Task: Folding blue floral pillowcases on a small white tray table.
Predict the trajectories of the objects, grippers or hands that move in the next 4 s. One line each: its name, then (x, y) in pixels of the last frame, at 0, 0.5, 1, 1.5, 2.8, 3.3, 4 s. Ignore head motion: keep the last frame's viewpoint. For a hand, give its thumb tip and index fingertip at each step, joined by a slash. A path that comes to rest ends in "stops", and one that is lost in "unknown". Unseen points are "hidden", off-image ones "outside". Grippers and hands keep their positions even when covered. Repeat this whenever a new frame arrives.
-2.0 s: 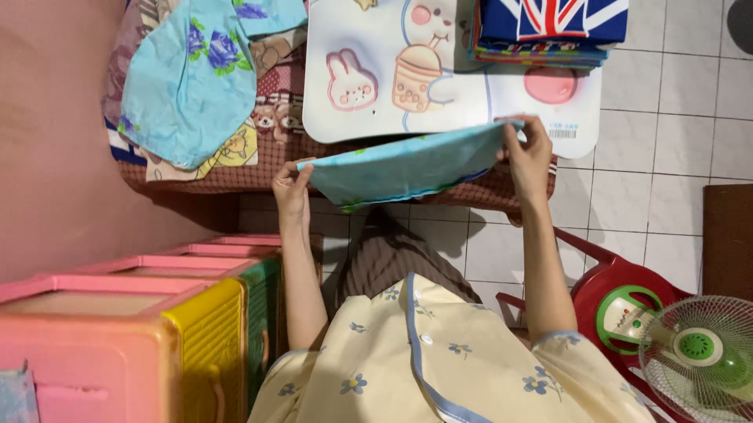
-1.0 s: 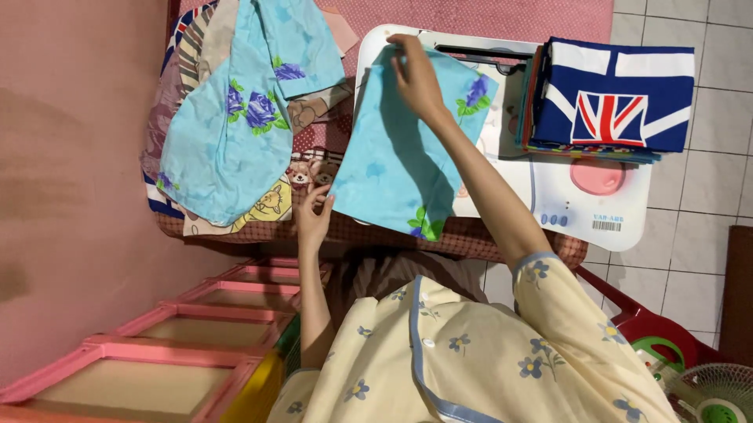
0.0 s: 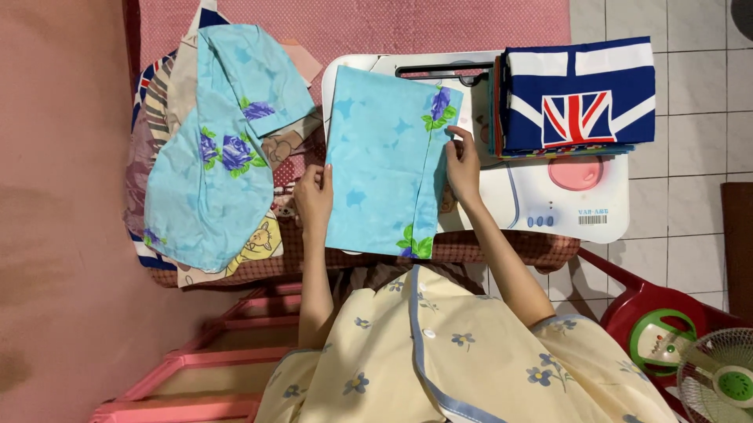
blue floral pillowcase: (388, 162) (386, 155) (385, 150) (381, 138) (384, 151) (382, 151) (384, 167)
left hand: (330, 168)/(325, 176) (328, 169)/(327, 180) (317, 122)/(319, 145) (319, 78)/(315, 92) (328, 163)/(328, 177) (333, 188)/(329, 196) (342, 233)/(334, 234)
right hand: (449, 144)/(448, 127) (451, 117)/(446, 111) (445, 92)/(442, 81) (445, 76)/(438, 76) (459, 158)/(459, 143) (446, 181)/(454, 163) (454, 200)/(452, 191)

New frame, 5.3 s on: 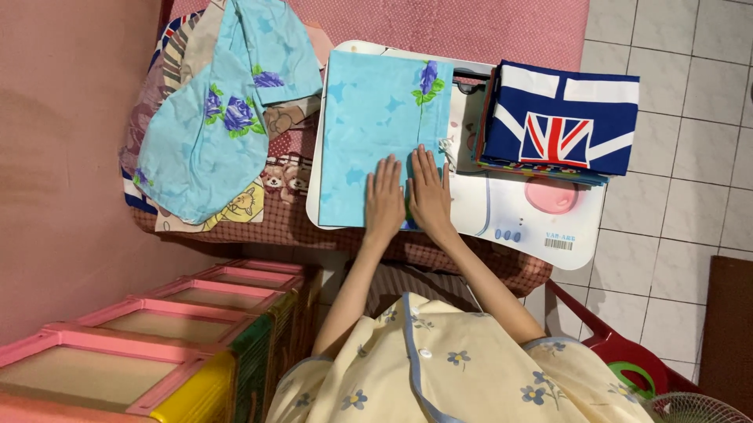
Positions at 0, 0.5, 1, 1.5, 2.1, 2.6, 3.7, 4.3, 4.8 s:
left hand: (399, 187)/(400, 163) (375, 165)/(363, 137) (394, 143)/(392, 114) (351, 98)/(337, 71) (398, 101)/(394, 72) (367, 77)/(365, 50) (419, 96)/(426, 66) (356, 85)/(332, 61) (407, 148)/(399, 119)
right hand: (410, 178)/(412, 151) (408, 177)/(410, 150) (409, 136)/(410, 108) (410, 131)/(414, 105) (411, 98)/(416, 72) (369, 83)/(369, 53) (419, 93)/(428, 65) (417, 103)/(429, 77) (411, 156)/(419, 130)

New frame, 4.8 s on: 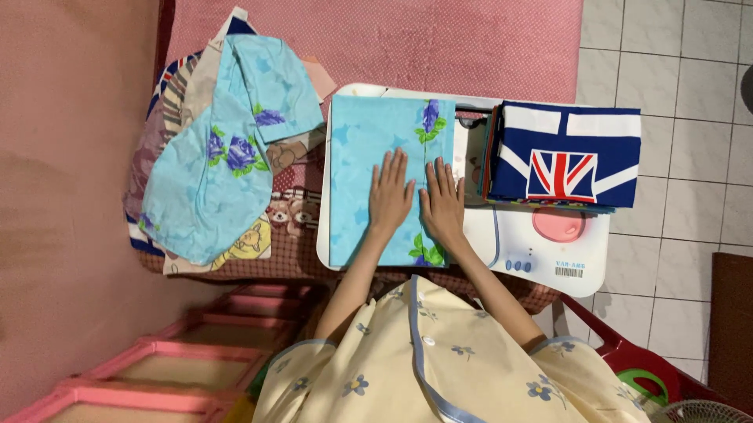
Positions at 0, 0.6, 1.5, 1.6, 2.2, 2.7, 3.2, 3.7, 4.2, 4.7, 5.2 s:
left hand: (414, 181)/(406, 153) (363, 198)/(340, 179) (445, 212)/(426, 202) (443, 210)/(427, 203) (439, 203)/(429, 201) (430, 200)/(426, 201) (427, 201)/(423, 200) (435, 203)/(429, 202) (432, 203)/(427, 203) (430, 198)/(431, 191) (330, 201)/(342, 171)
right hand: (420, 189)/(426, 163) (448, 208)/(441, 192) (452, 202)/(451, 191) (452, 204)/(452, 191) (450, 205)/(451, 194) (453, 206)/(452, 195) (437, 201)/(432, 192) (443, 199)/(440, 189) (438, 191)/(440, 186) (452, 194)/(438, 170) (455, 203)/(430, 178)

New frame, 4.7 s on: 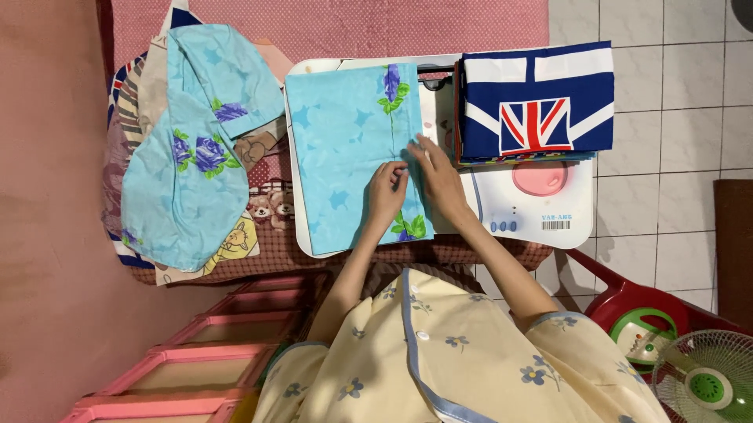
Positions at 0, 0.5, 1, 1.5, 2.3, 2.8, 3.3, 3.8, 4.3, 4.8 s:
blue floral pillowcase: (359, 156) (361, 159) (364, 163) (364, 175) (364, 144) (362, 143) (366, 145) (367, 153) (367, 159) (367, 162)
left hand: (406, 175)/(406, 167) (307, 195)/(313, 162) (308, 210)/(315, 169) (301, 216)/(320, 188) (315, 155)/(308, 169) (311, 167)/(314, 176) (311, 165)/(310, 161) (310, 172)/(311, 187) (316, 175)/(314, 178) (317, 182)/(314, 186)
right hand: (427, 166)/(408, 144) (433, 175)/(403, 154) (429, 181)/(399, 160) (434, 188)/(400, 172) (411, 142)/(425, 167) (410, 150)/(422, 113) (416, 152)/(401, 126) (421, 165)/(403, 134) (417, 168)/(404, 141) (421, 169)/(406, 140)

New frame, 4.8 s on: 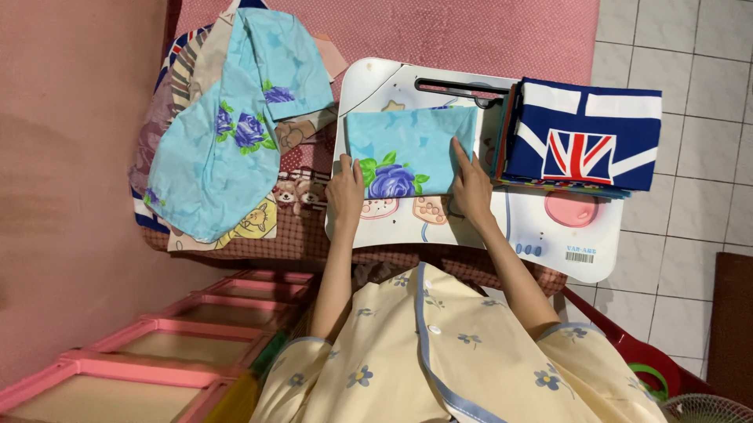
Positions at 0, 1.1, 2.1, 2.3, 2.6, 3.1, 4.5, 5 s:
blue floral pillowcase: (409, 152) (407, 151) (411, 152) (410, 151) (409, 151) (409, 149) (413, 168) (413, 112)
left hand: (357, 161)/(353, 165) (443, 166)/(440, 135) (385, 138)/(373, 113) (385, 138)/(373, 113) (384, 136)/(373, 112) (384, 135)/(372, 110) (357, 145)/(353, 139) (344, 147)/(346, 149)
right hand: (460, 169)/(452, 138) (459, 169)/(457, 135) (403, 158)/(395, 129) (391, 150)/(389, 121) (423, 138)/(434, 113) (395, 148)/(391, 119) (458, 149)/(465, 137) (469, 144)/(470, 142)

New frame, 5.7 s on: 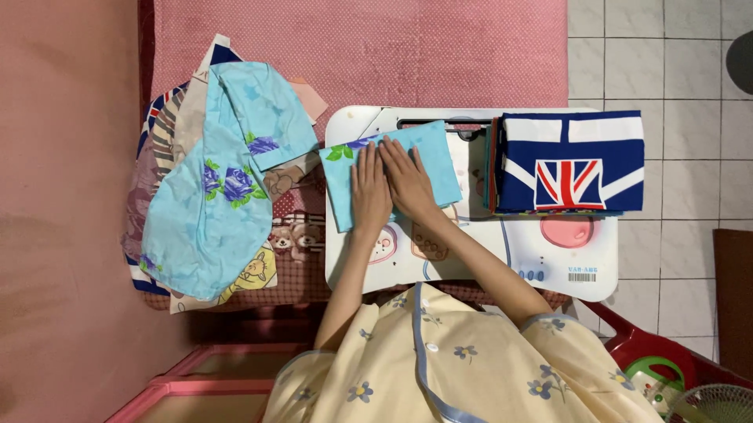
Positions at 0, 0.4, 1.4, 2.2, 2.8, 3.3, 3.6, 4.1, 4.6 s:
blue floral pillowcase: (391, 175) (390, 173) (389, 173) (388, 176) (390, 180) (395, 194) (414, 211) (523, 210) (584, 160)
left hand: (383, 178)/(380, 149) (382, 169)/(371, 144) (366, 164)/(343, 143) (421, 222)/(405, 184) (396, 218)/(399, 188) (334, 219)/(345, 193) (347, 204)/(351, 202) (460, 170)/(459, 194) (525, 106)/(521, 134)
right hand: (388, 170)/(377, 143) (393, 161)/(396, 135) (422, 154)/(425, 128) (429, 205)/(446, 161) (448, 205)/(435, 187) (451, 193)/(442, 186) (472, 195)/(470, 181) (589, 186)/(576, 189) (655, 128)/(636, 150)

